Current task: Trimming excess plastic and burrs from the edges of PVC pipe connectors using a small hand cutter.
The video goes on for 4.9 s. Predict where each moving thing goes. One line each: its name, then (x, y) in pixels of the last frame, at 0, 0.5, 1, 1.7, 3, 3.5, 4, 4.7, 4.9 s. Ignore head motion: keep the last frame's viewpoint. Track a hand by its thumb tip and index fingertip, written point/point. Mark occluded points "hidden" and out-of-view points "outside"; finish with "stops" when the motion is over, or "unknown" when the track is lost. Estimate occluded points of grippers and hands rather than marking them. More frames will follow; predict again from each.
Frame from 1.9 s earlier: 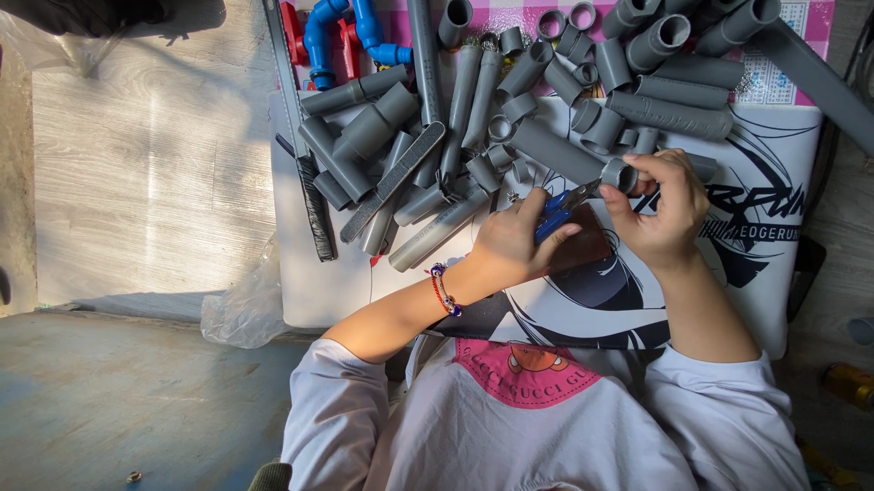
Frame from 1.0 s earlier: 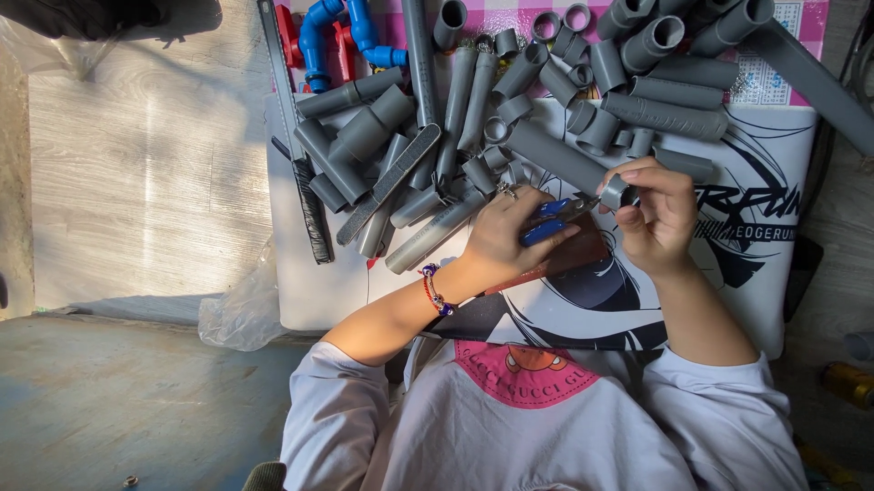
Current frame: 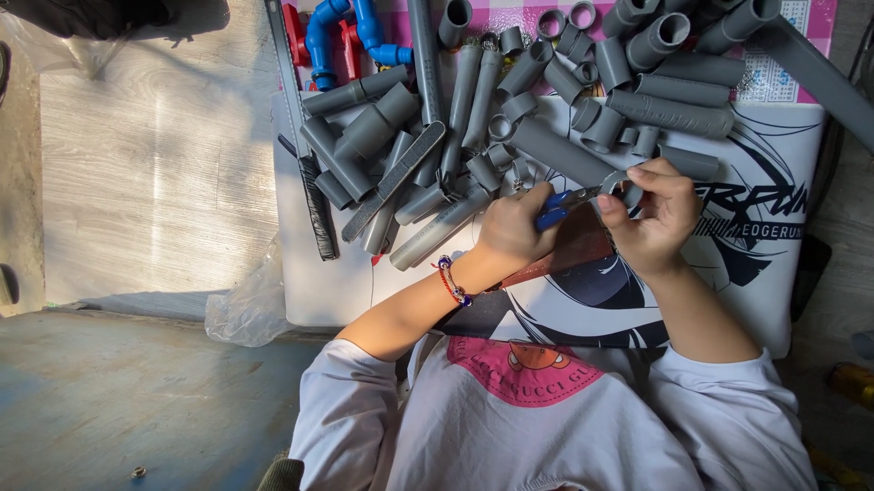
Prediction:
blue-handled hand cutter: (560, 206) (562, 214) (562, 215) (563, 212) (554, 216) stops
short gray PVC connector ring: (621, 190) (615, 220) (627, 183) (624, 193) (614, 192) (623, 185) (620, 191) (612, 195) (612, 195)
left hand: (559, 219)/(549, 201) (555, 213)/(547, 204) (575, 237)/(569, 199) (579, 235)/(570, 196) (573, 228)/(559, 213) (580, 240)/(573, 217) (583, 248)/(574, 213) (580, 243)/(572, 215) (575, 236)/(567, 222)
right hand: (600, 194)/(633, 176) (586, 220)/(619, 218) (645, 202)/(636, 160) (614, 208)/(629, 170) (597, 198)/(625, 169) (623, 191)/(630, 160) (621, 198)/(621, 167) (608, 202)/(616, 169) (606, 202)/(614, 169)

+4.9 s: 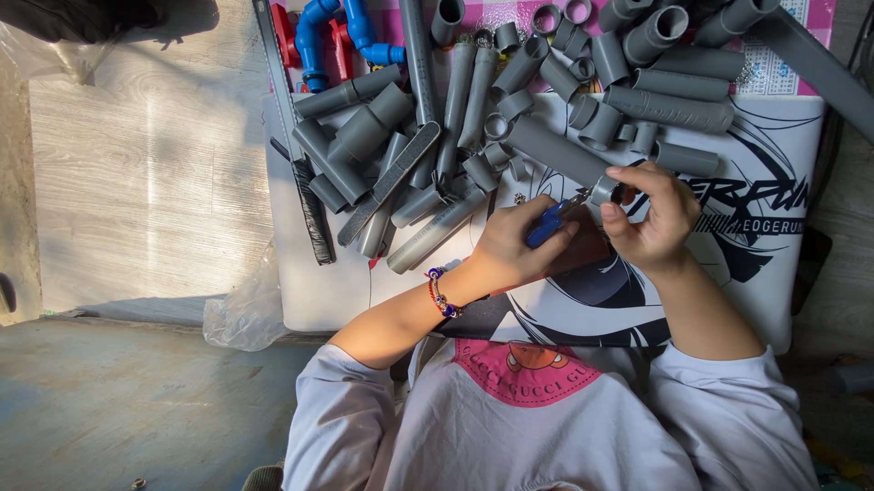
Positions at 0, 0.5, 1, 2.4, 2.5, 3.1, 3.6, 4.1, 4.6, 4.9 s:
blue-handled hand cutter: (552, 220) (557, 221) (559, 223) (553, 219) (555, 219) (556, 206) (557, 205) (563, 219) (520, 202) (514, 199)
short gray PVC connector ring: (608, 192) (619, 187) (616, 188) (608, 190) (609, 194) (611, 184) (613, 187) (620, 188) (625, 299) (678, 208)
gray PVC pipe piece: (686, 158) (686, 158) (686, 158) (686, 158) (686, 158) (686, 158) (686, 158) (686, 158) (686, 158) (660, 201)
left hand: (571, 235)/(563, 221) (579, 251)/(567, 210) (579, 248)/(570, 209) (556, 232)/(554, 212) (558, 232)/(555, 212) (546, 220)/(543, 199) (545, 215)/(542, 201) (567, 243)/(573, 216) (541, 231)/(548, 195) (538, 224)/(541, 195)
right hand: (602, 200)/(610, 165) (621, 198)/(617, 163) (619, 199)/(616, 161) (595, 209)/(610, 157) (591, 212)/(611, 161) (588, 200)/(619, 157) (592, 195)/(623, 164) (617, 202)/(616, 164) (635, 313)/(621, 286) (670, 209)/(685, 191)

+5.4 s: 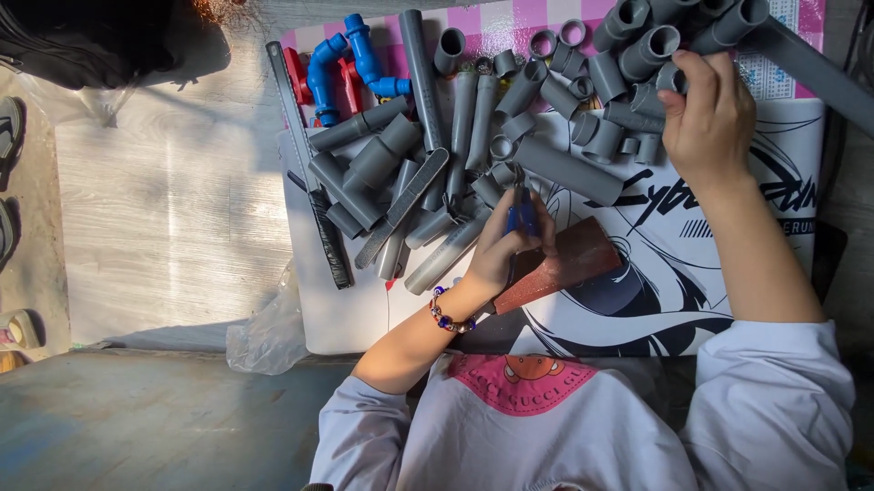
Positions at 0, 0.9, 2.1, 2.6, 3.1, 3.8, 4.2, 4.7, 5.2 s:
blue-handled hand cutter: (520, 210) (550, 229) stops
short gray PVC connector ring: (671, 79) (609, 193) (603, 194) stops
left hand: (528, 246)/(542, 200) (567, 244)/(563, 206) (570, 239)/(563, 206) (572, 241)/(564, 198) (569, 240)/(561, 207) (570, 238)/(569, 209) (567, 239)/(569, 205) (565, 238)/(569, 212) (567, 238)/(570, 214)
right hand: (666, 78)/(680, 53) (607, 213)/(614, 174) (603, 213)/(611, 177) (602, 214)/(616, 176) (594, 214)/(613, 179) (597, 212)/(613, 177) (592, 210)/(605, 175) (594, 214)/(603, 176) (601, 213)/(604, 177)

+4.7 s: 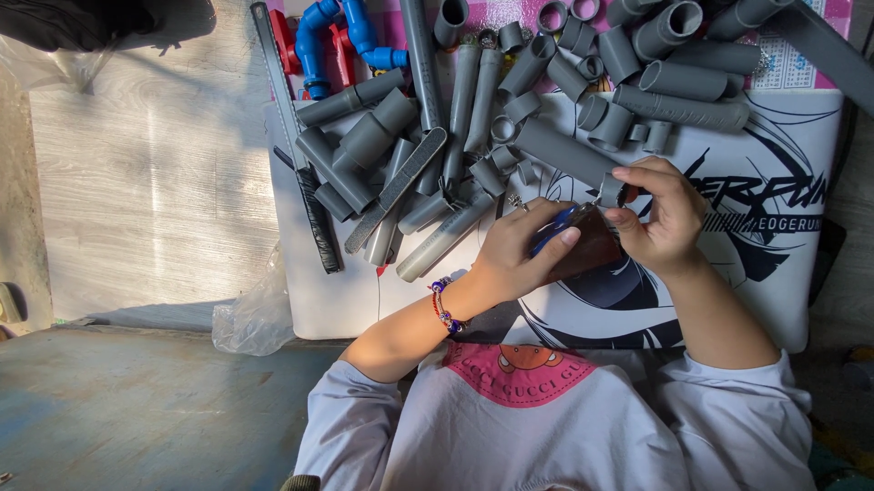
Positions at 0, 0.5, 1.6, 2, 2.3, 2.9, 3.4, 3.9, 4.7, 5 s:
blue-handled hand cutter: (559, 226) (560, 225) (561, 226) (562, 228) (553, 204) (566, 225) stops
short gray PVC connector ring: (613, 191) (615, 190) (621, 190) (617, 188) (646, 166) (619, 191) (617, 193) (614, 190) (620, 189) (602, 200)
left hand: (574, 235)/(578, 206) (576, 236)/(579, 208) (578, 236)/(572, 221) (578, 233)/(577, 231) (549, 212)/(564, 236) (583, 238)/(581, 210) (580, 234)/(577, 204) (581, 235)/(583, 203) (579, 234)/(577, 211) (578, 232)/(577, 215)
right hand: (605, 209)/(617, 168) (614, 209)/(618, 169) (612, 207)/(627, 163) (623, 206)/(616, 166) (651, 186)/(660, 145) (619, 212)/(619, 169) (615, 216)/(620, 171) (613, 215)/(613, 168) (620, 212)/(621, 167) (596, 224)/(602, 176)

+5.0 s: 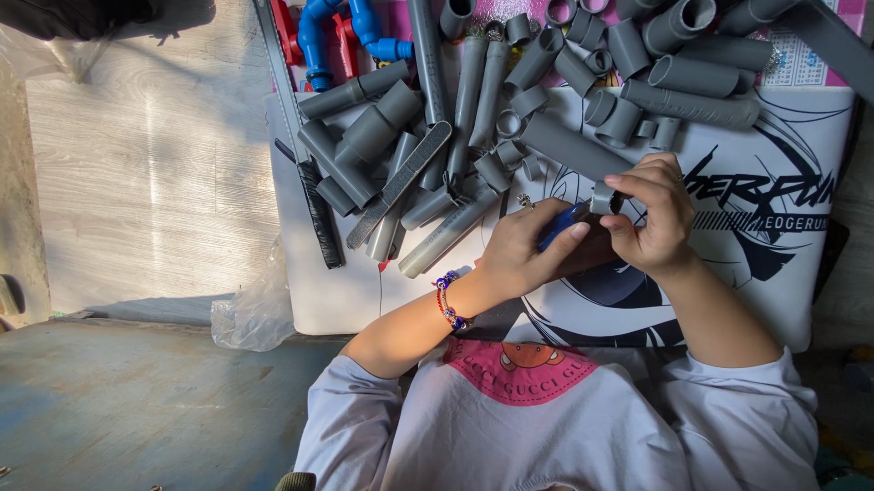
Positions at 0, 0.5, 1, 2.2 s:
blue-handled hand cutter: (564, 222) (564, 223) (564, 223) (581, 251)
short gray PVC connector ring: (606, 199) (624, 183) (621, 186) (687, 173)
left hand: (582, 232)/(580, 215) (583, 231)/(583, 204) (583, 231)/(583, 208) (588, 268)/(565, 216)
right hand: (600, 224)/(607, 175) (620, 209)/(631, 165) (618, 209)/(624, 168) (674, 180)/(696, 149)

